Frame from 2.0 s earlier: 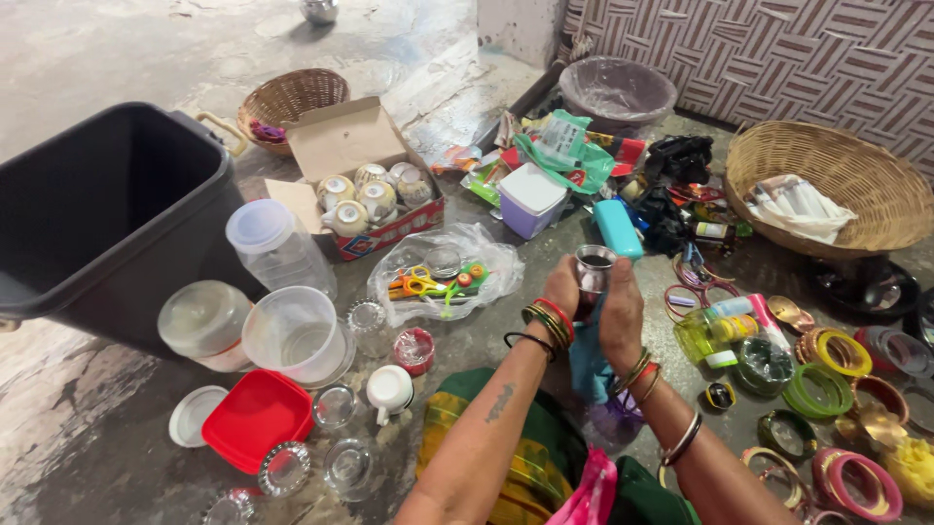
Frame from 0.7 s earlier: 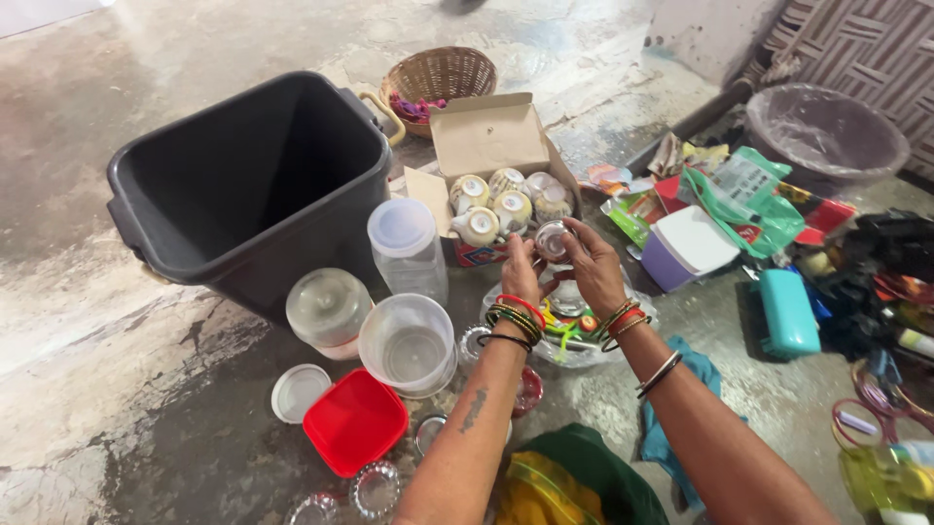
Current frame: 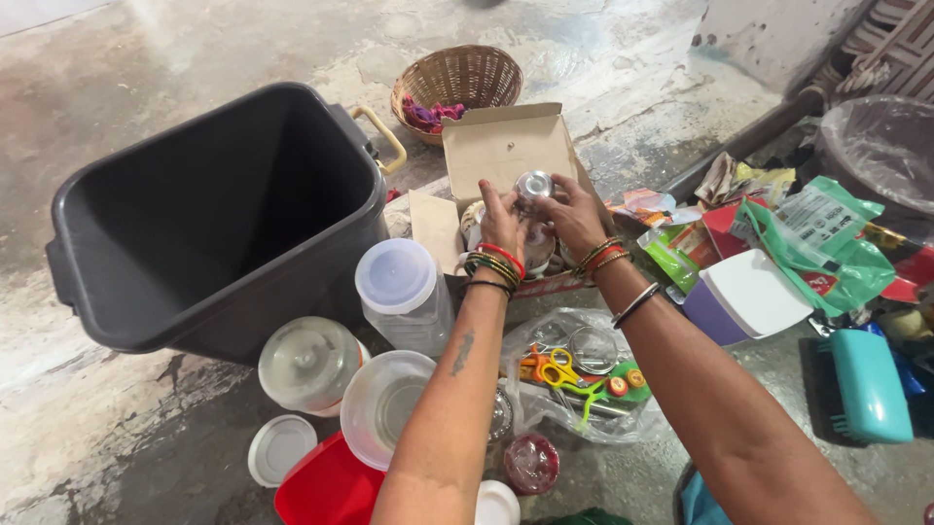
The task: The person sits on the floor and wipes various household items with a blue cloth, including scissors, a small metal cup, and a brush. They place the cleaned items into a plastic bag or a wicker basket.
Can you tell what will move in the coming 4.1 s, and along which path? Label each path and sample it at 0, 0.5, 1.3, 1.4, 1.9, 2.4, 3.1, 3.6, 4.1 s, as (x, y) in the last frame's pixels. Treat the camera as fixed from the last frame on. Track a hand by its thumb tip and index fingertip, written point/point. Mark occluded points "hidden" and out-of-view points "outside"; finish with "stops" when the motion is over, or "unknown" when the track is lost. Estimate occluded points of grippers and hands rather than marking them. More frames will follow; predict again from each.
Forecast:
blue cloth: (703, 503) (703, 503) (703, 503) (703, 503) (719, 487) (809, 517) outside outside outside
purple plastic jar: outside outside outside outside outside outside outside outside (824, 506)
left hand: (477, 183)/(512, 191) (472, 188)/(503, 193) (638, 334)/(628, 304) (671, 367)/(661, 335) outside/(785, 499) (851, 514)/(842, 499) outside outside outside
right hand: (538, 197)/(548, 176) (542, 204)/(558, 174) (654, 343)/(659, 306) (687, 372)/(692, 336) (834, 524)/(831, 481) outside/(912, 522) outside outside outside

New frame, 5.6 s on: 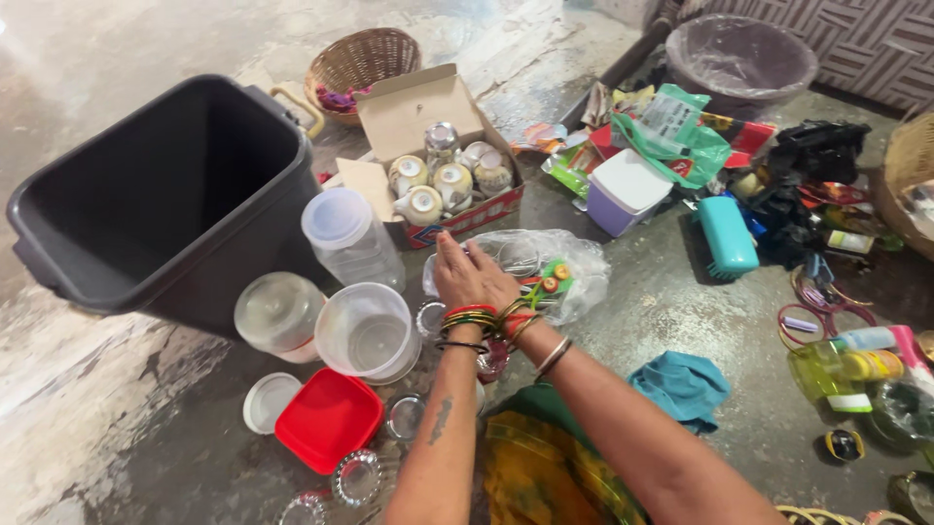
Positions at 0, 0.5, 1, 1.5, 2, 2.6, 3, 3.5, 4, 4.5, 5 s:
blue cloth: (680, 388) (680, 388) (680, 388) (680, 388) (680, 388) (680, 388) (669, 407) (755, 363) (826, 382) outside outside
turquoise scrub brush: (727, 235) (727, 235) (727, 235) (727, 235) (722, 231) (728, 286) (730, 302) (742, 344) (788, 390) (813, 418) (814, 428)
left hand: (445, 239)/(447, 232) (479, 235)/(474, 228) (615, 267)/(607, 249) (719, 281)/(716, 268) (719, 250)/(708, 240) (723, 301)/(703, 286) (728, 325)/(697, 316) (727, 341)/(724, 321) (775, 366)/(782, 360) (833, 374)/(841, 386) (819, 372)/(864, 405)
right hand: (463, 281)/(457, 244) (489, 283)/(502, 234) (621, 292)/(642, 249) (728, 302)/(755, 269) (718, 266)/(745, 241) (722, 326)/(752, 301) (658, 402)/(674, 364) (788, 371)/(804, 346) (815, 377)/(861, 354) outside (918, 467)/outside

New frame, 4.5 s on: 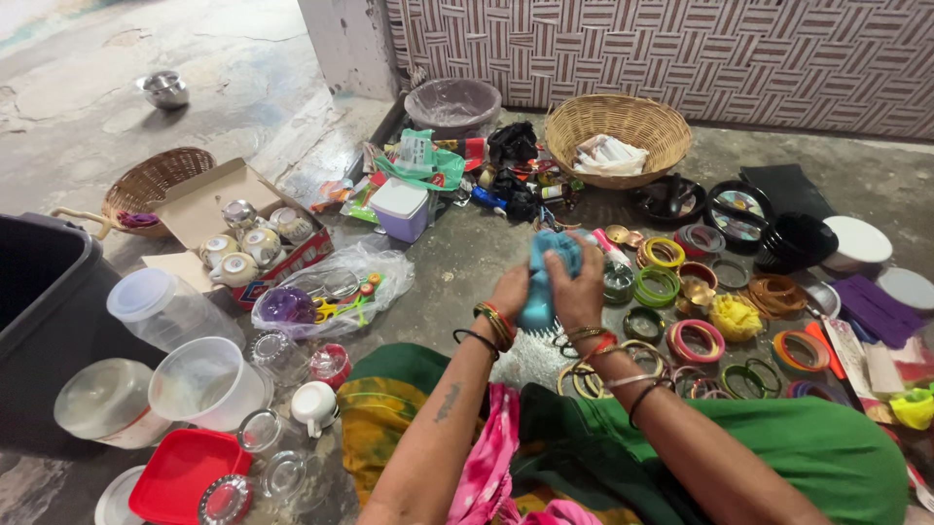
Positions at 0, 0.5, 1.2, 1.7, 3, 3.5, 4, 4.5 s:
blue cloth: (555, 254) (536, 249) (548, 259) (553, 232) (512, 271) (556, 234) (549, 246) (516, 249)
turquoise scrub brush: (540, 293) (518, 289) (510, 255) (523, 274) (515, 285) (526, 292) (511, 268) (506, 281)
left hand: (531, 259)/(546, 267) (501, 253)/(534, 262) (489, 247)/(519, 246) (513, 267)/(522, 249) (503, 269)/(509, 258) (532, 293)/(529, 268) (513, 282)/(494, 253) (512, 281)/(492, 254)
right hand: (549, 258)/(567, 239) (522, 265)/(535, 236) (543, 245)/(550, 228) (531, 246)/(542, 218) (506, 287)/(505, 263) (541, 233)/(549, 211) (534, 259)/(537, 237) (516, 258)/(516, 237)

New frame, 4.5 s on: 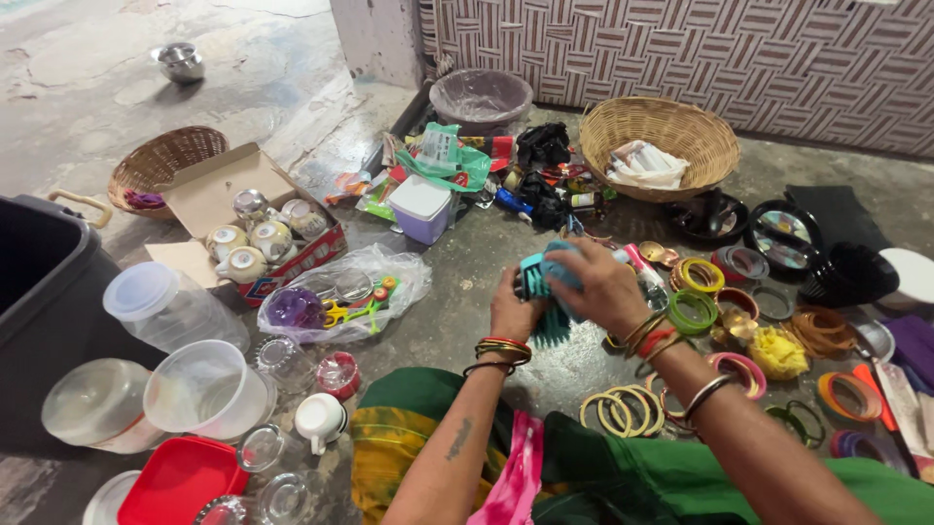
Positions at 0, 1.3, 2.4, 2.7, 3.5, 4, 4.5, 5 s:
blue cloth: (562, 265) (580, 260) (540, 264) (533, 281) (575, 243) (542, 298) (569, 237) (549, 284)
turquoise scrub brush: (543, 296) (549, 282) (545, 303) (544, 276) (558, 295) (533, 276) (565, 303) (500, 282)
left hand: (550, 296)/(529, 264) (526, 262)/(527, 249) (527, 276)/(533, 262) (521, 273)/(528, 259) (540, 276)/(534, 264) (518, 258)/(522, 244) (550, 281)/(546, 261) (474, 260)/(471, 255)
right hand: (561, 276)/(563, 252) (565, 271)/(573, 242) (527, 275)/(531, 237) (525, 291)/(522, 255) (554, 266)/(558, 245) (526, 311)/(526, 284) (548, 250)/(555, 230) (516, 243)/(525, 259)

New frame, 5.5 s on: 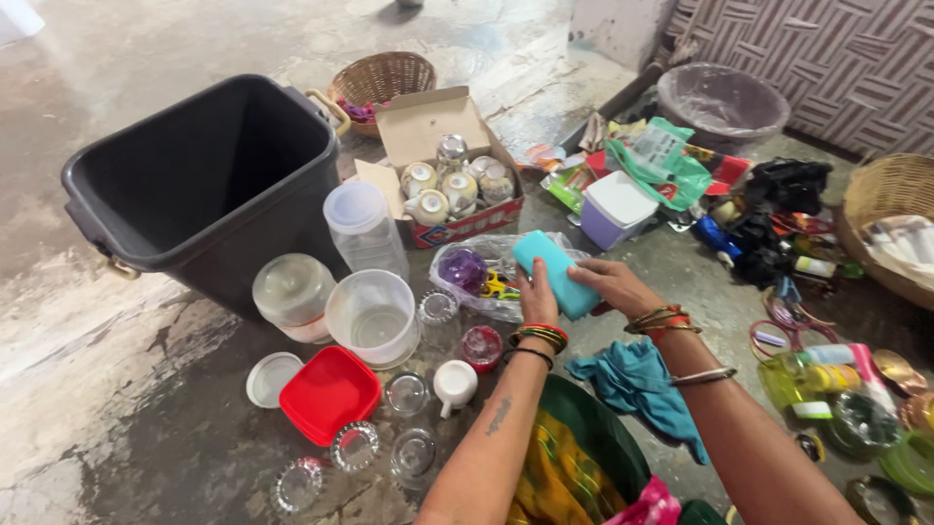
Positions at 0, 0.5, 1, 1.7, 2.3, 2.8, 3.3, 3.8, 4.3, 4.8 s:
turquoise scrub brush: (555, 274) (516, 271) (519, 278) (507, 279) (506, 282) (515, 281) stops
green plastic packet: (664, 162) (664, 162) (664, 162) (664, 162) (664, 162) (664, 162) (664, 162) (664, 162) (664, 146) (808, 126)
left hand: (535, 260)/(522, 256) (516, 317)/(512, 306) (521, 318)/(525, 312) (514, 308)/(511, 294) (532, 306)/(520, 272) (599, 280)/(594, 247) (662, 260)/(666, 230) (659, 208)/(662, 173) (668, 189)/(667, 152) (785, 166)/(743, 134)
right hand: (574, 270)/(573, 269) (529, 268)/(526, 257) (533, 305)/(535, 263) (526, 308)/(522, 259) (546, 303)/(536, 265) (609, 286)/(607, 248) (665, 267)/(671, 234) (668, 220)/(687, 178) (666, 186)/(671, 170) (767, 193)/(770, 172)

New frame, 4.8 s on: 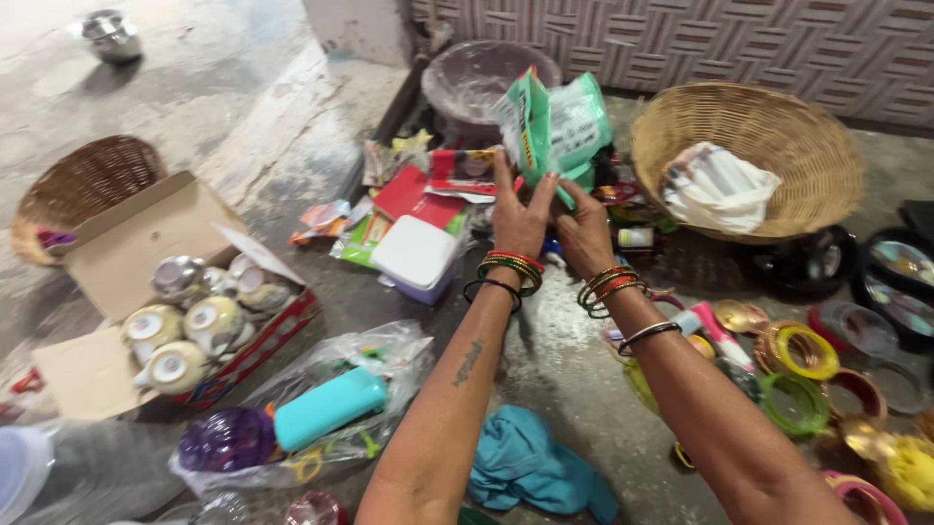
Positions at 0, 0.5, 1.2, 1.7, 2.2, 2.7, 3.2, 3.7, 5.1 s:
green plastic packet: (553, 128) (752, 136) (748, 168) stops
crumpled black plastic bag: (581, 238) (581, 238) (581, 238) (586, 236) (568, 233) (598, 217) (740, 144) (711, 170) (621, 283)
large light wicker basket: (747, 160) (747, 160) (747, 160) (747, 160) (747, 160) (747, 160) (747, 160) (747, 160) (634, 232)
left hand: (554, 175)/(500, 144) (710, 213)/(700, 166) (682, 226)/(688, 188) (564, 227)/(563, 195) (552, 241)/(551, 202) (585, 225)/(587, 211) (641, 197)/(641, 176) (631, 232)/(638, 206) (538, 307)/(533, 281)
right hand: (554, 205)/(547, 178) (742, 190)/(740, 153) (693, 184)/(702, 170) (611, 214)/(607, 197) (587, 241)/(577, 204) (592, 246)/(587, 222) (698, 164)/(718, 147) (692, 177)/(695, 176) (597, 356)/(581, 327)

